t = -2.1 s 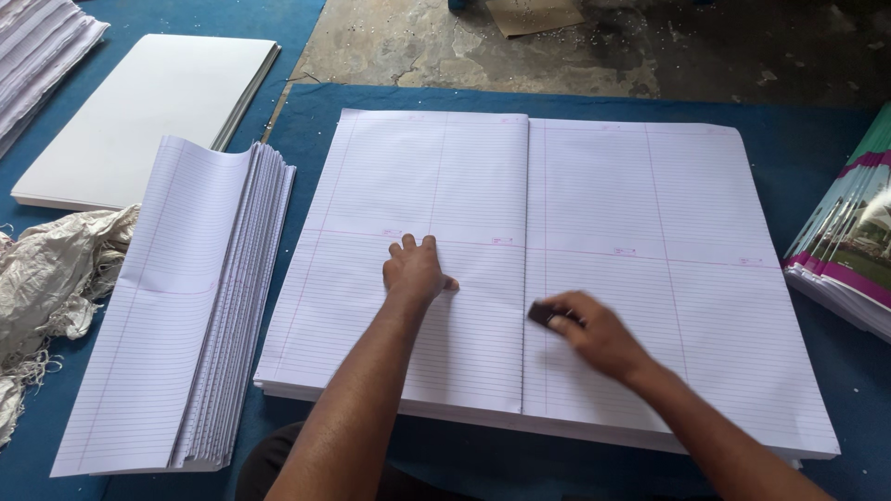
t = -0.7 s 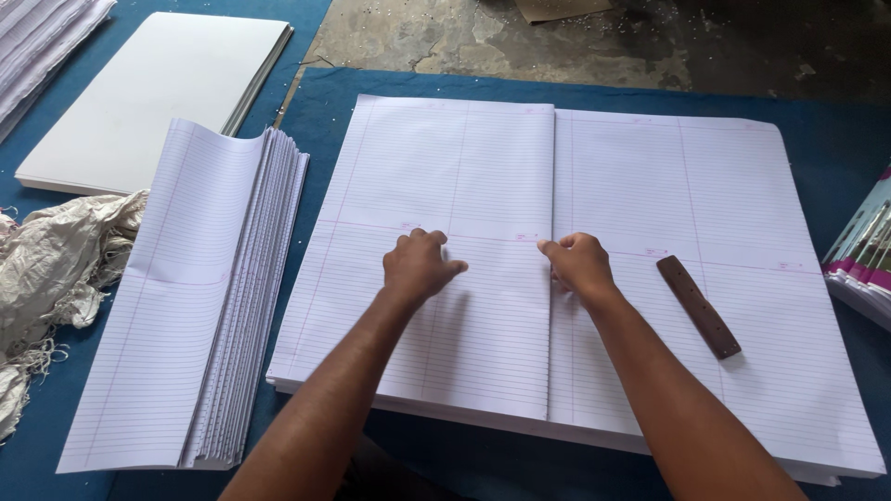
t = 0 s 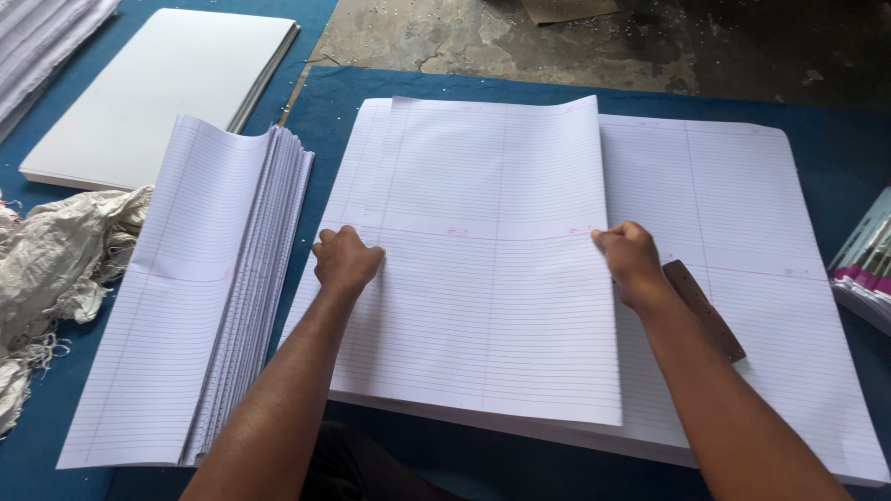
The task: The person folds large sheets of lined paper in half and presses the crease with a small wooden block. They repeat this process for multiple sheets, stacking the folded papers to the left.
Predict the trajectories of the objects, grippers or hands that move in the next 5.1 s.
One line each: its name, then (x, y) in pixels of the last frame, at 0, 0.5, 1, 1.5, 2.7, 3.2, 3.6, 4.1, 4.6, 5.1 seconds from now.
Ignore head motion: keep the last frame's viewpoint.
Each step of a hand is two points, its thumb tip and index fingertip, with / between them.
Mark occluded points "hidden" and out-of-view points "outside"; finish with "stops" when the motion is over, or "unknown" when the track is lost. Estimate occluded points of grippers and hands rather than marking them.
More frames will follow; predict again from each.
folded sheaf of lined paper: (487, 244) (553, 252) (529, 247) (513, 249) (498, 246) stops
left hand: (382, 252)/(356, 245) (427, 255)/(417, 246) (433, 247)/(429, 248) (440, 253)/(431, 251) (446, 261)/(430, 248) (441, 261)/(433, 249) (440, 257)/(433, 249) (431, 252)/(432, 246) (438, 248)/(445, 233) (451, 260)/(454, 247)
right hand: (594, 230)/(597, 240) (667, 233)/(672, 247) (593, 250)/(594, 225) (533, 262)/(571, 220) (512, 252)/(537, 213) (507, 256)/(532, 215) (504, 258)/(530, 216) (503, 259)/(530, 220) (510, 248)/(533, 212) (648, 262)/(686, 231)

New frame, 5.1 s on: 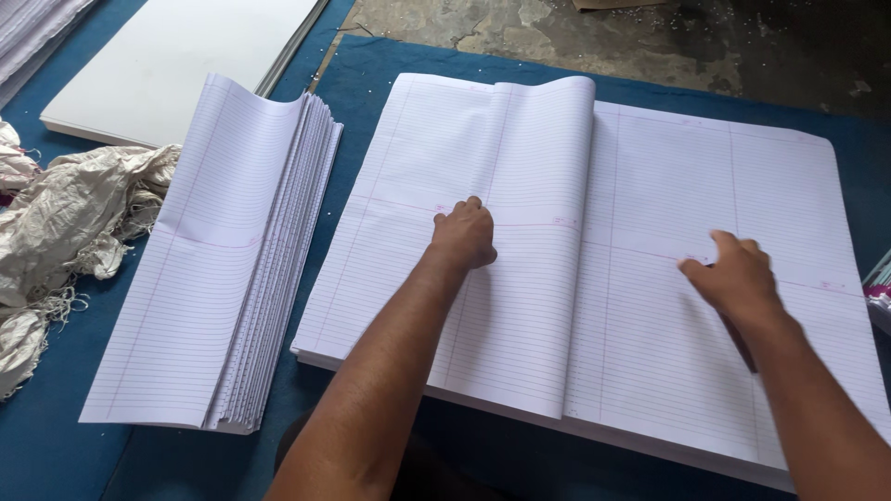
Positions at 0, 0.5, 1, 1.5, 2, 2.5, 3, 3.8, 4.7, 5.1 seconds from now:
small dark wooden block: (735, 331) (732, 301) (596, 249) (592, 267) (598, 212) (596, 160) (590, 117) (599, 82) (591, 142) (593, 193)
left hand: (479, 248)/(482, 235) (525, 240)/(499, 205) (533, 240)/(497, 202) (530, 243)/(494, 203) (529, 244)/(495, 204) (527, 244)/(492, 204) (530, 242)/(495, 202) (529, 241)/(493, 202) (529, 239)/(494, 199) (529, 246)/(494, 205)
right hand: (680, 266)/(720, 237) (710, 299)/(725, 291) (589, 261)/(576, 231) (576, 286)/(574, 255) (582, 233)/(581, 206) (581, 185)/(582, 160) (584, 143)/(590, 118) (596, 107)/(608, 88) (584, 167)/(588, 144) (579, 213)/(579, 185)

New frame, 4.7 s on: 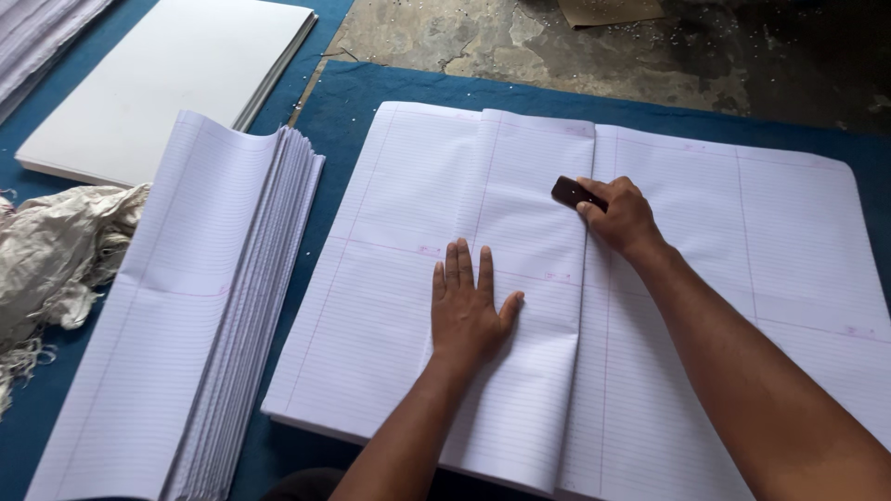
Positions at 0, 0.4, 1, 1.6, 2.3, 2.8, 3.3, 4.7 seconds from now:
small dark wooden block: (582, 198) (582, 256) (583, 327) (581, 404) (571, 492) outside (754, 370) outside
left hand: (519, 291)/(481, 246) (520, 299)/(482, 251) (517, 319)/(490, 262) (516, 320)/(509, 273) stops
right hand: (580, 207)/(583, 182) (574, 260)/(574, 228) (569, 321)/(563, 290) (565, 387)/(553, 355) (568, 475)/(540, 446) (574, 490)/(545, 457) (727, 366)/(730, 339) (877, 389)/outside

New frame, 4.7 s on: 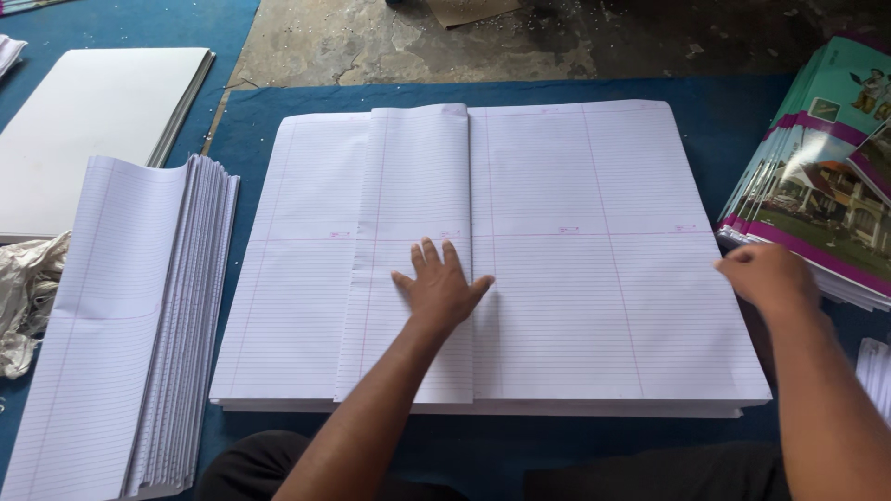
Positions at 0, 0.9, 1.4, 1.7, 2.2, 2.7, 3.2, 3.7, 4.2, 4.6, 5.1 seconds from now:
folded sheaf of lined paper: (414, 244) (417, 245) (489, 214) (470, 236) (458, 250) (376, 240) (202, 270) (148, 310) (156, 326) (148, 326) (131, 297)
left hand: (482, 282)/(444, 246) (448, 243)/(441, 228) (449, 172)/(452, 158) (416, 223)/(419, 209) (424, 288)/(401, 273) (330, 270)/(308, 243) (137, 307)/(113, 278) (77, 362)/(57, 338) (89, 373)/(55, 348) (71, 364)/(46, 335) (268, 278)/(279, 261)
right hand: (717, 269)/(731, 270) (542, 297)/(547, 280) (541, 255)/(532, 267) (519, 275)/(521, 283) (488, 302)/(503, 284) (383, 290)/(403, 276) (187, 342)/(213, 326) (122, 391)/(150, 374) (137, 406)/(181, 383) (149, 361)/(198, 363) (356, 272)/(376, 269)

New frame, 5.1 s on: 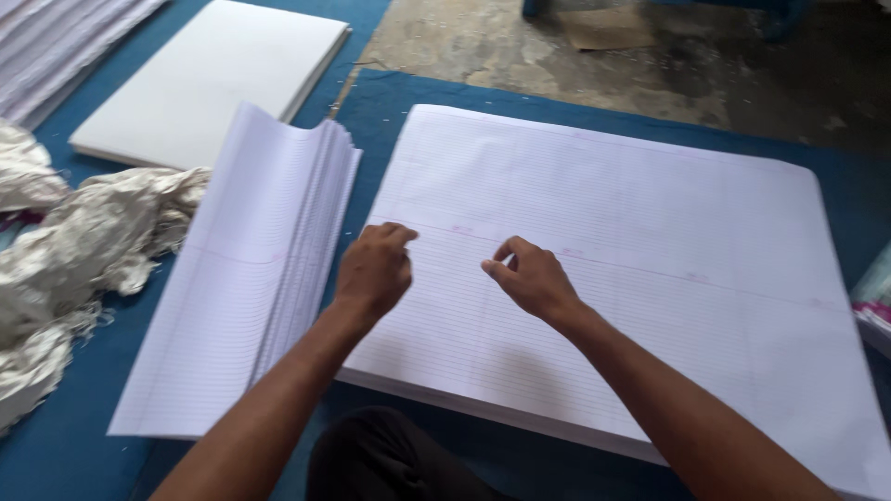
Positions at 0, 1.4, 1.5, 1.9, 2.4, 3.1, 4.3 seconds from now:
sheaf of large lined sheets: (606, 264) (606, 264) (606, 264) (606, 264) (606, 264) (610, 254) (604, 246)
left hand: (401, 252)/(412, 238) (767, 379)/(772, 357) (769, 381)/(774, 357) (770, 387)/(772, 363) (773, 389)/(775, 366) (772, 389)/(775, 365) (753, 264)/(751, 273)
right hand: (484, 265)/(498, 267) (832, 405)/(857, 403) (834, 414)/(842, 414) (843, 419)/(850, 424) (843, 419)/(854, 421) (846, 420)/(858, 421) (806, 440)/(834, 460)

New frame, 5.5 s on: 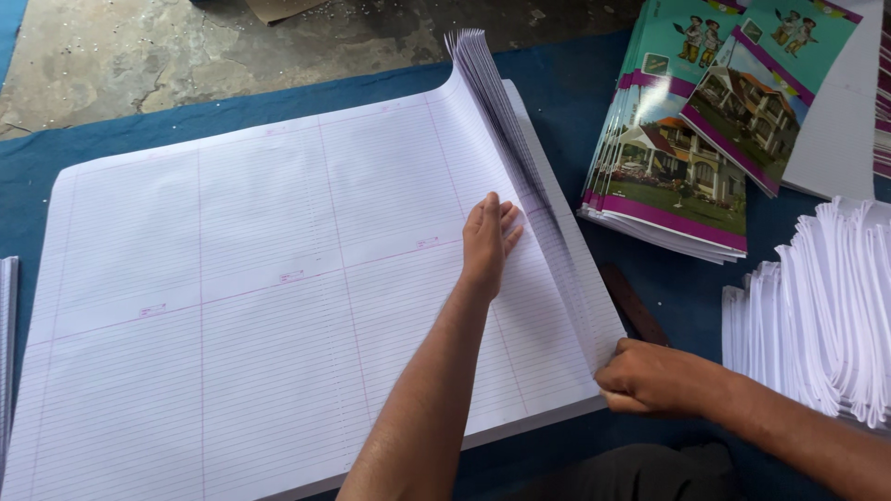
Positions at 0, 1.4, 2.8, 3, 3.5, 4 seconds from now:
left hand: (491, 196)/(499, 200) (521, 224)/(506, 192) (530, 210)/(529, 207) (529, 213)/(530, 211) (522, 214)/(526, 226) (517, 208)/(514, 200)
right hand: (607, 398)/(634, 401) (604, 399)/(629, 405) (603, 401)/(623, 404) (601, 401)/(625, 404) (592, 377)/(620, 373) (544, 214)/(548, 218)

